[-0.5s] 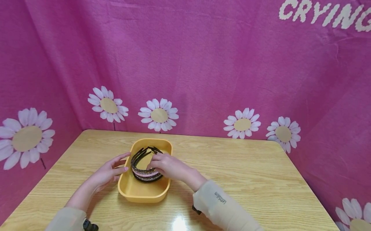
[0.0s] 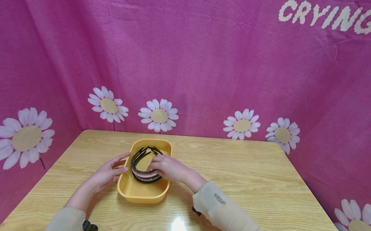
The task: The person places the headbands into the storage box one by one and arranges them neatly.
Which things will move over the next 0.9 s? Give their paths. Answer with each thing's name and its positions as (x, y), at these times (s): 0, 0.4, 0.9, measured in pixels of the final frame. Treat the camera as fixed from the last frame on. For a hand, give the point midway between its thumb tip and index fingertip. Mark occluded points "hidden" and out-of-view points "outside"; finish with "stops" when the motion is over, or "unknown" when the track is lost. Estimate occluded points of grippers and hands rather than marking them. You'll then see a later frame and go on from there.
right hand: (155, 168) (157, 167) (167, 163)

